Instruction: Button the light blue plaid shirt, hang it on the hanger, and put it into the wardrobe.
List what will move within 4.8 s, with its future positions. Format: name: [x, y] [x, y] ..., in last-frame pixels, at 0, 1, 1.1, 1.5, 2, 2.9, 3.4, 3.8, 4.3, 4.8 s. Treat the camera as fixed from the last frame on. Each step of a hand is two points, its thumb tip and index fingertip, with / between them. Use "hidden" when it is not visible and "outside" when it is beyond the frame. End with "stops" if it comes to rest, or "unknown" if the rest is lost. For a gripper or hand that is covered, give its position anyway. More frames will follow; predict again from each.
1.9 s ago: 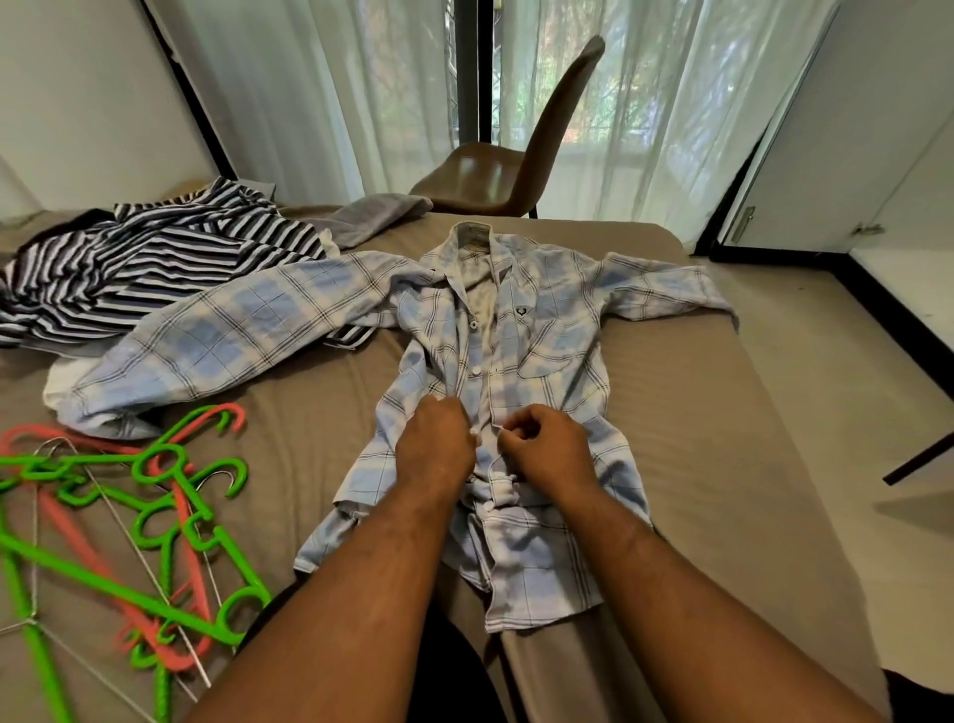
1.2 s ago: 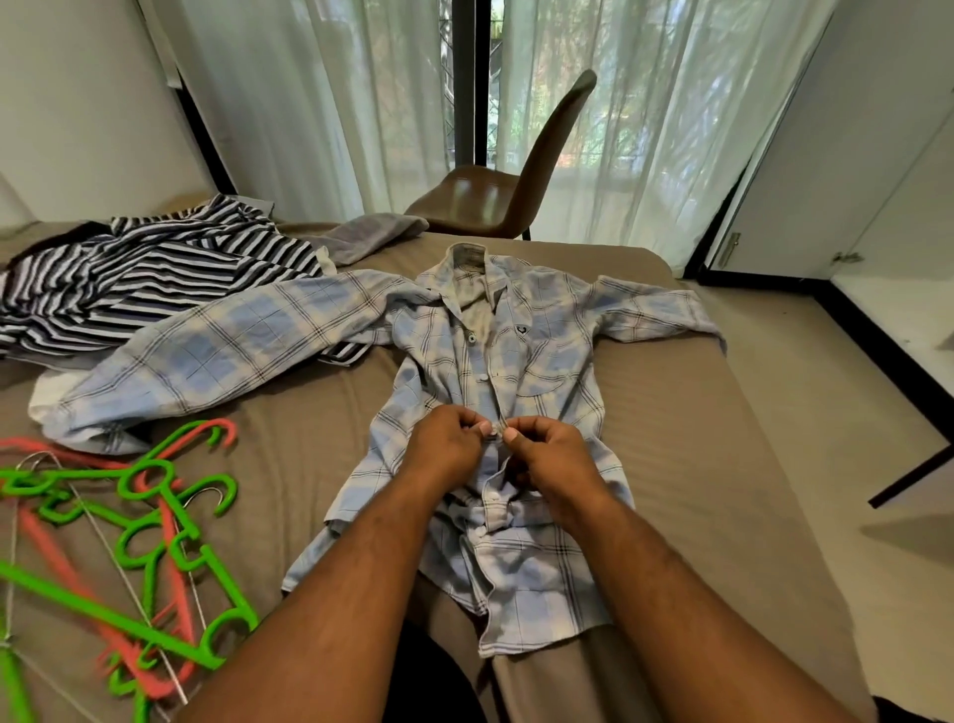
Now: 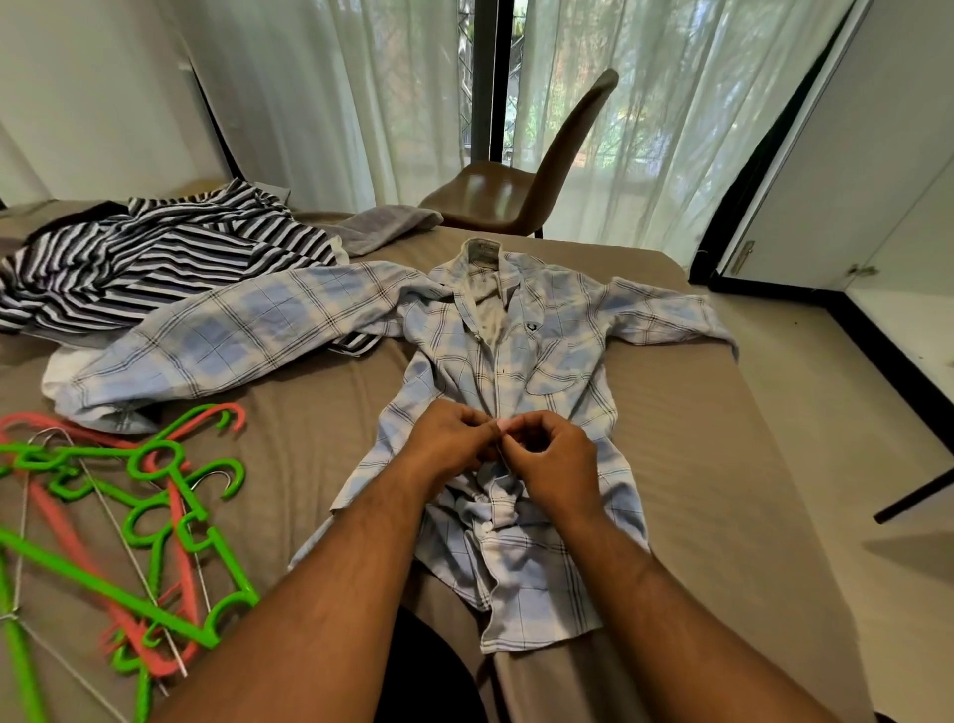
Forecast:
light blue plaid shirt: [501, 397] [502, 399] [503, 397] [500, 394] [502, 397] [513, 423] [522, 422] [524, 418] [514, 412] [510, 414]
left hand: [508, 419]/[503, 435] [492, 419]/[501, 435] [493, 424]/[499, 446] [492, 418]/[496, 443] [500, 450]/[507, 468] [515, 453]/[511, 448] [524, 465]/[532, 440] [533, 446]/[528, 444] [526, 433]/[523, 435] [523, 432]/[521, 436]
right hand: [501, 435]/[507, 429] [507, 426]/[507, 426] [508, 427]/[509, 427] [501, 419]/[511, 431] [502, 422]/[523, 411] [545, 449]/[541, 450] [548, 446]/[545, 450] [539, 443]/[540, 449] [533, 435]/[535, 433] [538, 437]/[533, 435]

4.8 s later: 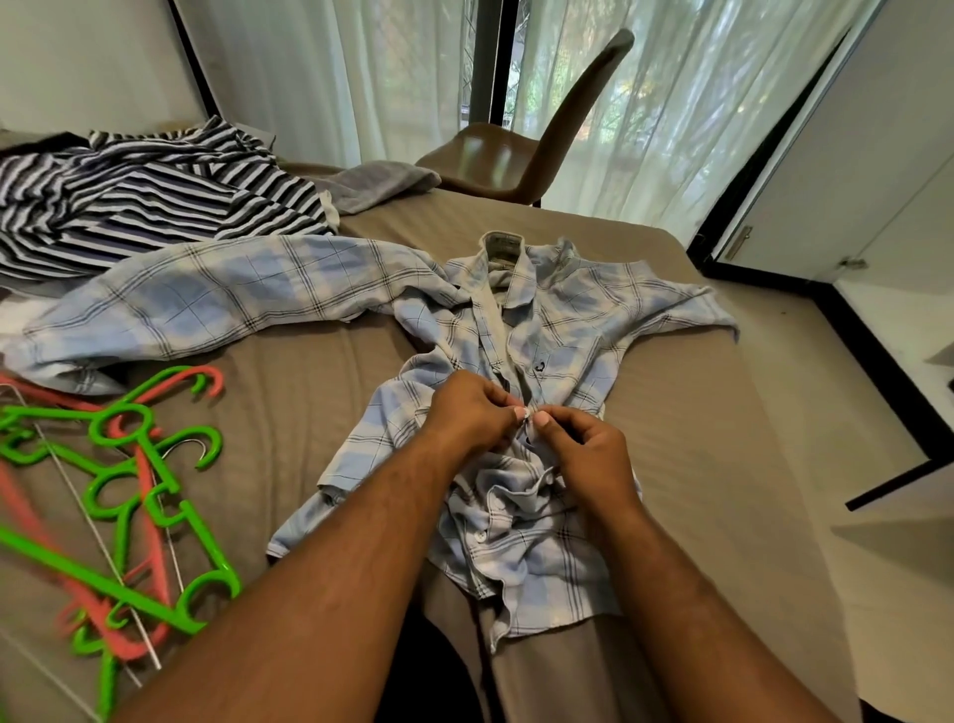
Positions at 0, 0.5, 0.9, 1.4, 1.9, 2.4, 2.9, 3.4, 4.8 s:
light blue plaid shirt: [510, 391] [512, 389] [514, 388] [505, 390] [517, 408] stops
left hand: [523, 410]/[520, 414] [529, 399]/[522, 414] [525, 398]/[526, 413] [531, 432]/[524, 437] [513, 372]/[506, 376] [529, 385]/[512, 373] [530, 379]/[526, 381] [525, 380]/[526, 393] [533, 385]/[524, 406]
right hand: [538, 416]/[533, 413] [520, 412]/[526, 423] [533, 406]/[529, 423] [520, 383]/[537, 380] [537, 397]/[538, 397] [549, 393]/[555, 388] [541, 396]/[545, 390] [538, 403]/[541, 392] [548, 401]/[548, 403]

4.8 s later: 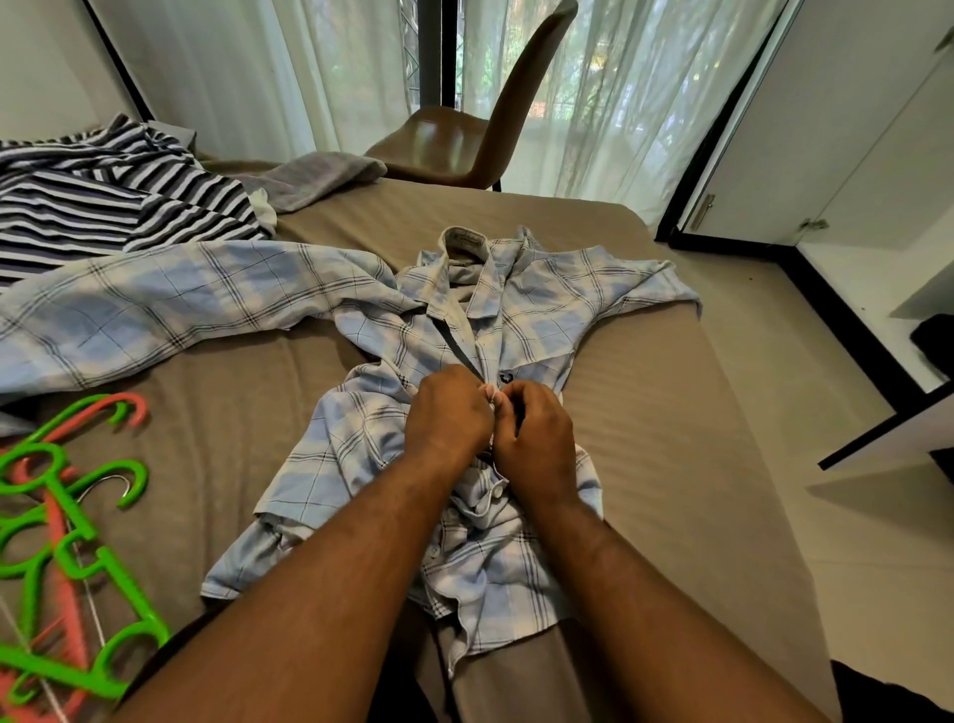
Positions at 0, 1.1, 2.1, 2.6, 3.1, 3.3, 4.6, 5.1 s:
light blue plaid shirt: [480, 410] [474, 417] [466, 399] [466, 399] [466, 399] [466, 399] [492, 430] [479, 426]
green plastic hanger: [24, 486] [24, 486] [24, 486] outside [233, 256] [568, 340] [641, 183] [649, 131]
left hand: [486, 381]/[480, 404] [509, 424]/[500, 444] [202, 407]/[189, 427] [16, 525]/[11, 528] [295, 339]/[262, 322] [516, 419]/[530, 399] [456, 321]/[466, 312] [392, 220]/[414, 191]
right hand: [503, 397]/[504, 398] [504, 384]/[519, 375] [430, 401]/[422, 384] [390, 438]/[372, 428] [376, 400]/[367, 402] [528, 336]/[499, 308] [687, 209]/[684, 183] [713, 187]/[714, 125]

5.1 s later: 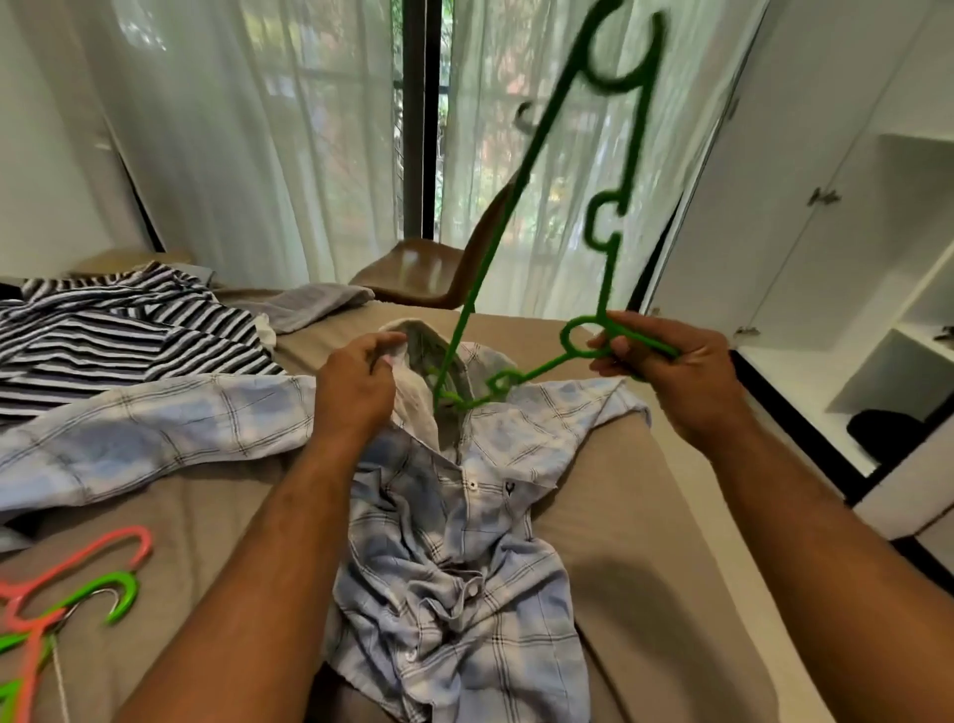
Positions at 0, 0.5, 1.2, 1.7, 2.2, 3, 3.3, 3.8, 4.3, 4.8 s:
light blue plaid shirt: [455, 529] [431, 504] [422, 510] [407, 514] [414, 506] [421, 514] [428, 509] [429, 506] [429, 503] [414, 516]
green plastic hanger: [569, 306] [489, 339] [533, 343] [498, 373] [481, 368] [525, 375] [519, 342] [511, 352] [507, 337] [525, 391]
left hand: [384, 356]/[402, 333] [334, 316]/[354, 300] [296, 322]/[325, 287] [311, 296]/[316, 278] [320, 282]/[325, 263] [325, 316]/[354, 309] [368, 335]/[378, 325] [366, 351]/[377, 339] [361, 353]/[367, 339] [357, 328]/[382, 301]
right hand: [616, 343]/[609, 307] [570, 316]/[528, 300] [577, 311]/[543, 323] [562, 354]/[519, 347] [581, 344]/[531, 327] [564, 354]/[527, 356] [548, 317]/[568, 270] [571, 326]/[568, 345] [577, 254]/[550, 271] [529, 371]/[527, 372]

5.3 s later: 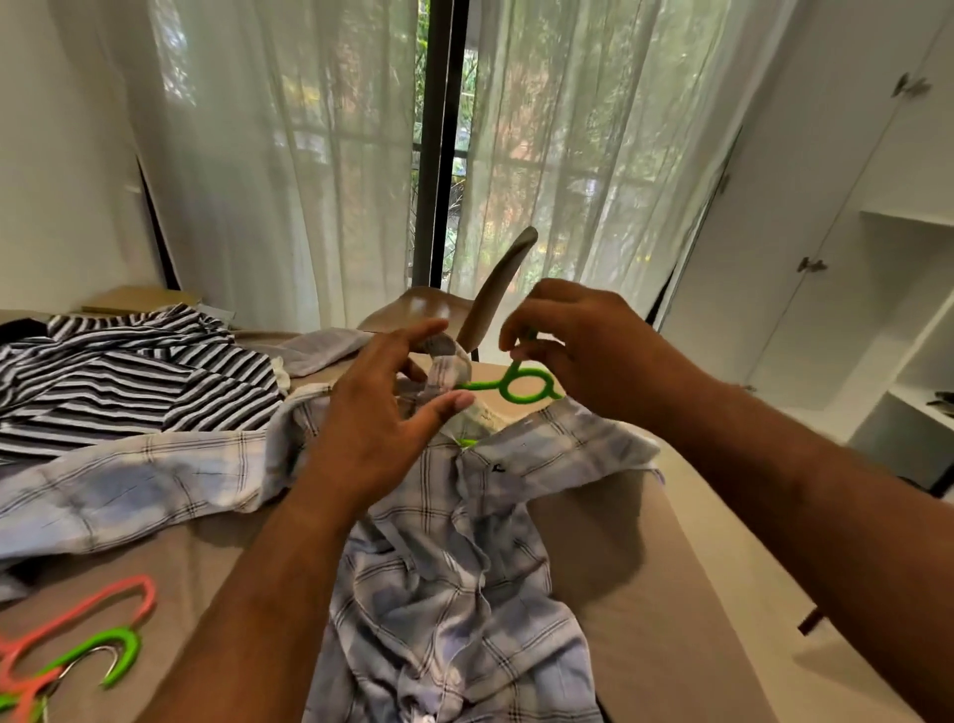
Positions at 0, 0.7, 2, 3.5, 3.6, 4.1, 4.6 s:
light blue plaid shirt: [455, 566] [518, 634] [664, 409] [594, 584] [539, 577] [486, 604] [484, 611]
green plastic hanger: [522, 394] [606, 401] outside [565, 130] [519, 258] [476, 443] [476, 443]
left hand: [472, 400]/[434, 310] [593, 311]/[504, 381] outside [552, 97]/[519, 111] [480, 257]/[476, 266] [431, 472]/[431, 468] [468, 492]/[467, 478]
right hand: [521, 351]/[502, 344] [644, 356]/[628, 351] outside outside/[875, 235] [747, 316]/[709, 333] [551, 480]/[547, 472] [472, 500]/[496, 500]

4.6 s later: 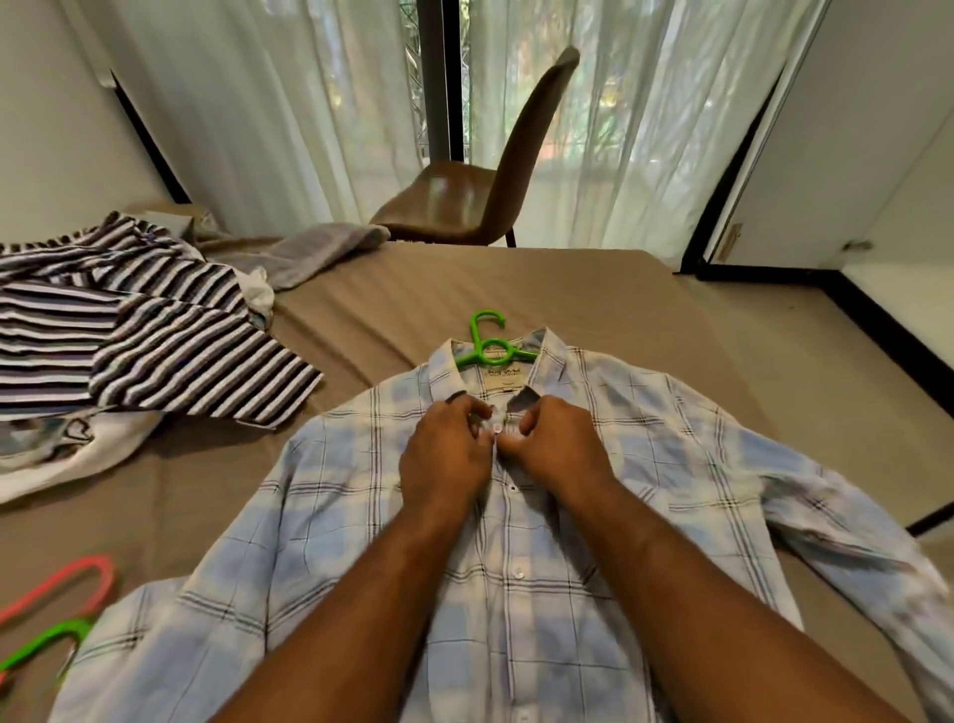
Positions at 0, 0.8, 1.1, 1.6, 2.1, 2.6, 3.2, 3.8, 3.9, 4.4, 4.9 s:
left hand: [487, 422]/[486, 404] [499, 422]/[495, 433] [508, 417]/[506, 433] [510, 418]/[510, 431] [503, 413]/[502, 442] [498, 417]/[500, 427] [490, 420]/[494, 422] [510, 413]/[510, 420] [512, 423]/[512, 423] [504, 406]/[500, 432] [496, 410]/[498, 429]
right hand: [494, 432]/[525, 428] [516, 428]/[515, 430] [535, 422]/[529, 429] [525, 425]/[519, 424] [507, 435]/[510, 433] [504, 435]/[505, 432] [501, 437]/[509, 440] [524, 433]/[516, 434] [527, 436]/[515, 435] [516, 313]/[523, 328] [488, 365]/[502, 337]

